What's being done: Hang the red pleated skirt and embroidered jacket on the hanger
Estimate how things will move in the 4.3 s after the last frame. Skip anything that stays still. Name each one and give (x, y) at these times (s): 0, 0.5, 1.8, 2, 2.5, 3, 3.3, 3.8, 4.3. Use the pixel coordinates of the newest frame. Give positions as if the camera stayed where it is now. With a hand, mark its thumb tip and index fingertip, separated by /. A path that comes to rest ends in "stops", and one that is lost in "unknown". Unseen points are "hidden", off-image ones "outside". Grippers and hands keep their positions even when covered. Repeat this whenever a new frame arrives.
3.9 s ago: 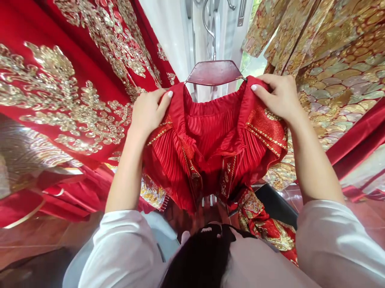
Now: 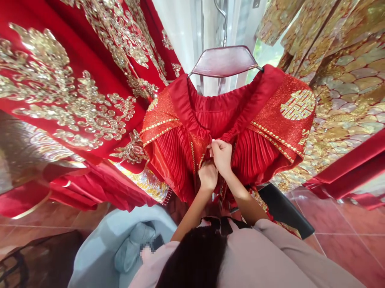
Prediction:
red pleated skirt: (221, 134) (222, 135) (220, 142) (219, 142) (216, 142) (219, 141) (220, 142) (218, 144) (218, 151)
left hand: (211, 165)/(213, 164) (211, 168)/(212, 172) (213, 181)/(213, 181) (192, 171)/(198, 170) (209, 155)/(202, 154) (198, 162)/(191, 162) (149, 174)/(160, 178) (188, 171)/(191, 168) (196, 153)/(189, 168)
right hand: (213, 141)/(209, 152) (212, 154)/(208, 153) (209, 172)/(206, 180) (209, 172)/(205, 177) (210, 172)/(209, 180) (208, 175)/(204, 180) (209, 173)/(206, 180) (210, 175)/(208, 180) (233, 152)/(232, 149)

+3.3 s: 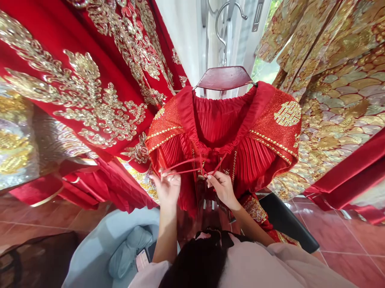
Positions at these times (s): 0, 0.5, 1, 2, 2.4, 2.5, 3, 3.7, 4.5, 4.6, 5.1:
red pleated skirt: (220, 146) (218, 147) (216, 153) (216, 147) (216, 153) (216, 152) (217, 152) (218, 153) (219, 152) (222, 150) (223, 152)
left hand: (153, 172)/(162, 177) (189, 171)/(192, 169) (196, 154)/(189, 168) (207, 136)/(205, 136) (218, 125)/(217, 119) (219, 119)/(216, 119) (181, 121)/(185, 124) (214, 111)/(214, 115) (212, 115)/(213, 119) (207, 114)/(207, 119) (205, 111)/(202, 116)
right hand: (208, 174)/(205, 181) (209, 176)/(207, 181) (230, 155)/(230, 153) (227, 133)/(225, 134) (219, 126)/(228, 134) (224, 119)/(234, 123) (243, 126)/(245, 123) (221, 111)/(211, 110) (218, 112)/(214, 117) (226, 113)/(222, 116) (234, 103)/(230, 109)

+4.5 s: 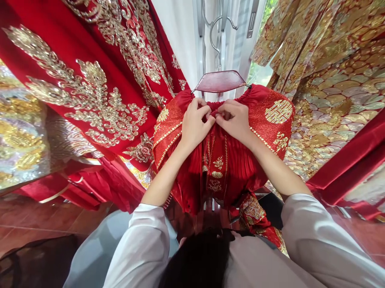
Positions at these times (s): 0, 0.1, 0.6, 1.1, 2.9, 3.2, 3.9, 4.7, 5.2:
red pleated skirt: (218, 150) (220, 148) (220, 149) (220, 151) (222, 146) (220, 145) (217, 141) (214, 136) (216, 130)
red jacket with gold embroidery: (260, 222) (260, 222) (260, 222) (260, 222) (260, 222) (260, 222) (260, 222) (260, 222) (267, 242)
left hand: (210, 115)/(211, 119) (206, 114)/(206, 119) (204, 112)/(201, 116) (211, 116)/(205, 111) (180, 101)/(182, 100) (189, 103)/(179, 109) (187, 105)/(164, 116) (181, 107)/(170, 116) (176, 165)/(157, 156)
right hand: (216, 113)/(212, 117) (223, 113)/(220, 117) (230, 104)/(227, 110) (221, 115)/(226, 119) unknown

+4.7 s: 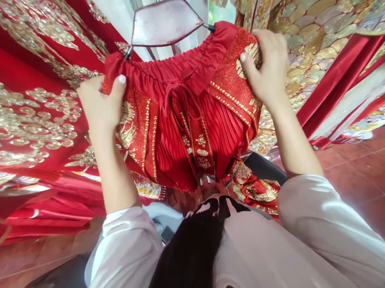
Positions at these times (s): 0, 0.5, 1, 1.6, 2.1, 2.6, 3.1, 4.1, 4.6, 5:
red pleated skirt: (186, 112) (186, 105) (206, 111) stops
red jacket with gold embroidery: (254, 190) (255, 194) (226, 172) hidden (115, 177) (90, 194) (147, 204) (81, 169) (89, 117) hidden
left hand: (123, 79)/(114, 98) (151, 158)/(124, 154) (211, 183)/(206, 158) (112, 151)/(118, 132) (41, 116)/(50, 107) outside (157, 177)/(152, 176) (102, 68)/(124, 93) (125, 78)/(147, 86) unknown
right hand: (245, 59)/(251, 47) (234, 171)/(233, 172) (200, 146)/(199, 150) (176, 98)/(187, 105) (182, 137)/(190, 133) (189, 176)/(191, 163) (146, 173)/(157, 159) (120, 84)/(141, 95) (159, 82)/(168, 94) (159, 77)/(169, 97)

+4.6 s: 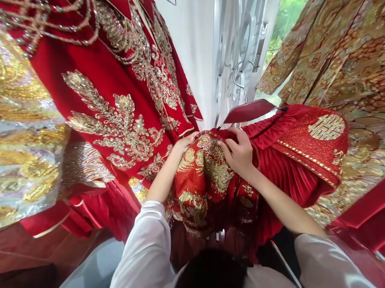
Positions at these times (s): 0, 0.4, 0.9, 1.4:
red jacket with gold embroidery: (205, 176) (207, 181) (224, 182) (228, 181)
right hand: (221, 142)/(222, 148) (228, 144)/(226, 154) (245, 137)/(248, 149) unknown

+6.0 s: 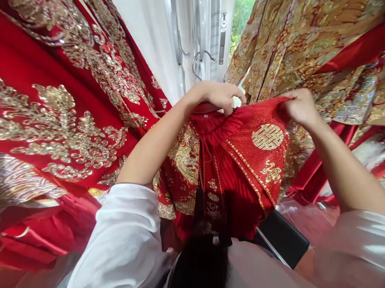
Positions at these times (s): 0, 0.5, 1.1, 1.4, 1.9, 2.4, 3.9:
red jacket with gold embroidery: (179, 165) (183, 159) (198, 161) (199, 158) (204, 152) (204, 153) (199, 145)

